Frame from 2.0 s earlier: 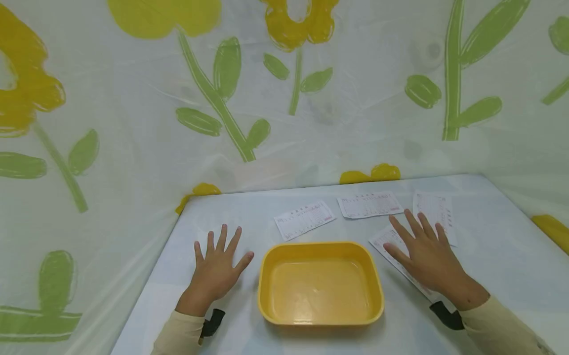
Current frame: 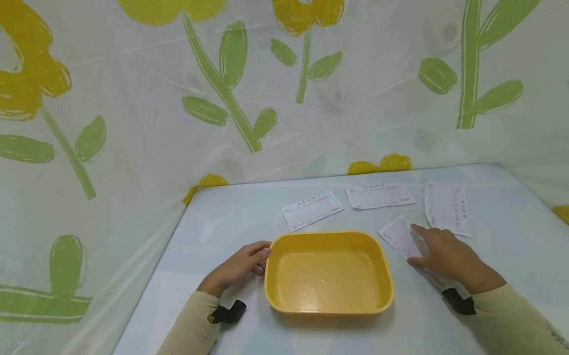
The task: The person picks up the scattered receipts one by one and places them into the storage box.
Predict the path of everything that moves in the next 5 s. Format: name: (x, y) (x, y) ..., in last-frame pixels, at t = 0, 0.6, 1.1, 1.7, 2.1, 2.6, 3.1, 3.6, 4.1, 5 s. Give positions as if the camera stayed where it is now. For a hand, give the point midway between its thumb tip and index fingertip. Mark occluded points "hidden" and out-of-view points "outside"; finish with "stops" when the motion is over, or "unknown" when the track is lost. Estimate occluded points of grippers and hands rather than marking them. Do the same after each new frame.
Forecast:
white paper receipt with red print: (411, 250) (409, 249) (407, 248) (410, 248) (410, 245) (408, 241) (406, 232) (404, 229) (400, 228) (386, 239)
right hand: (410, 249) (407, 246) (405, 246) (410, 238) (410, 228) (412, 223) (414, 218) (415, 217) (415, 216) (401, 225)

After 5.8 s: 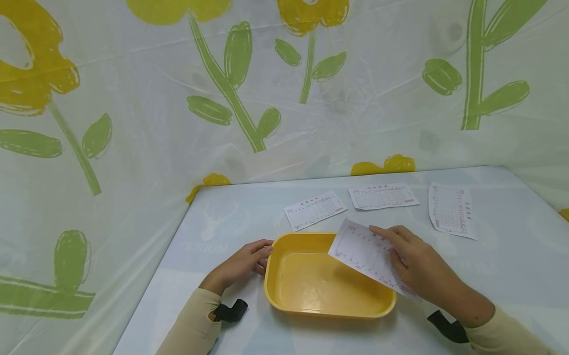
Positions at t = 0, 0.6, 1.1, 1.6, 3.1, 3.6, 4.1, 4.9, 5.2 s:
white paper receipt with red print: (373, 255) (367, 262) (360, 265) (351, 265) (333, 280) stops
right hand: (378, 242) (370, 254) (363, 260) (352, 257) (332, 276) (332, 279) (331, 273) (358, 230) (393, 214)

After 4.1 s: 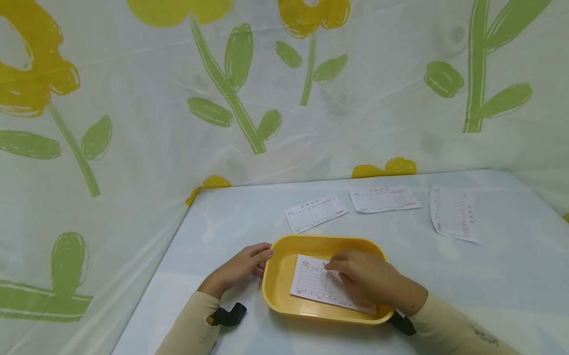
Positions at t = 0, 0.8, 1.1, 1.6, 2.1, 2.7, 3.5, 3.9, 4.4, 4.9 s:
white paper receipt with red print: (454, 214) (454, 214) (454, 214) (454, 214) (454, 214) (454, 214) (450, 210) (447, 211) (444, 212) (442, 211)
right hand: (332, 277) (359, 233) (395, 216) (438, 204) (457, 205) (460, 217) (452, 228) (454, 231) (456, 226) (452, 224)

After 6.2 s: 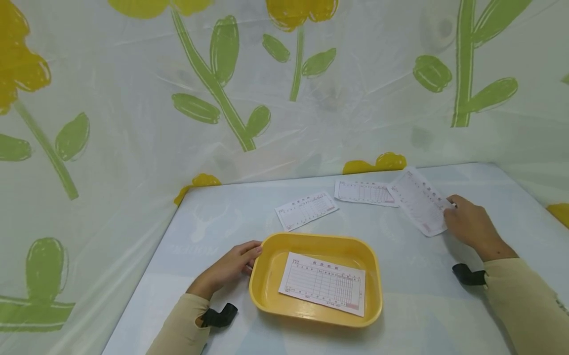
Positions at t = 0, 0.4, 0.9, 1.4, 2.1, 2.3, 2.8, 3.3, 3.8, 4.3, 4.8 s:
white paper receipt with red print: (421, 201) (415, 189) (400, 185) (386, 196) (354, 222) (336, 232) (325, 257) (321, 273) (324, 279) stops
right hand: (450, 205) (450, 193) (437, 190) (423, 196) (386, 216) (367, 224) (347, 242) (340, 255) (339, 261) stops

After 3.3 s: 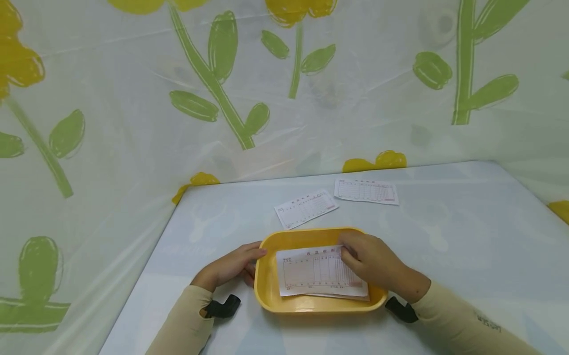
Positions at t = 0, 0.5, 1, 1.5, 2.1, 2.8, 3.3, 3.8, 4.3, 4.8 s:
right hand: (340, 254) (338, 259) (335, 261) (335, 261) (334, 264) (334, 262) (335, 252) (342, 233) (370, 209) (383, 197)

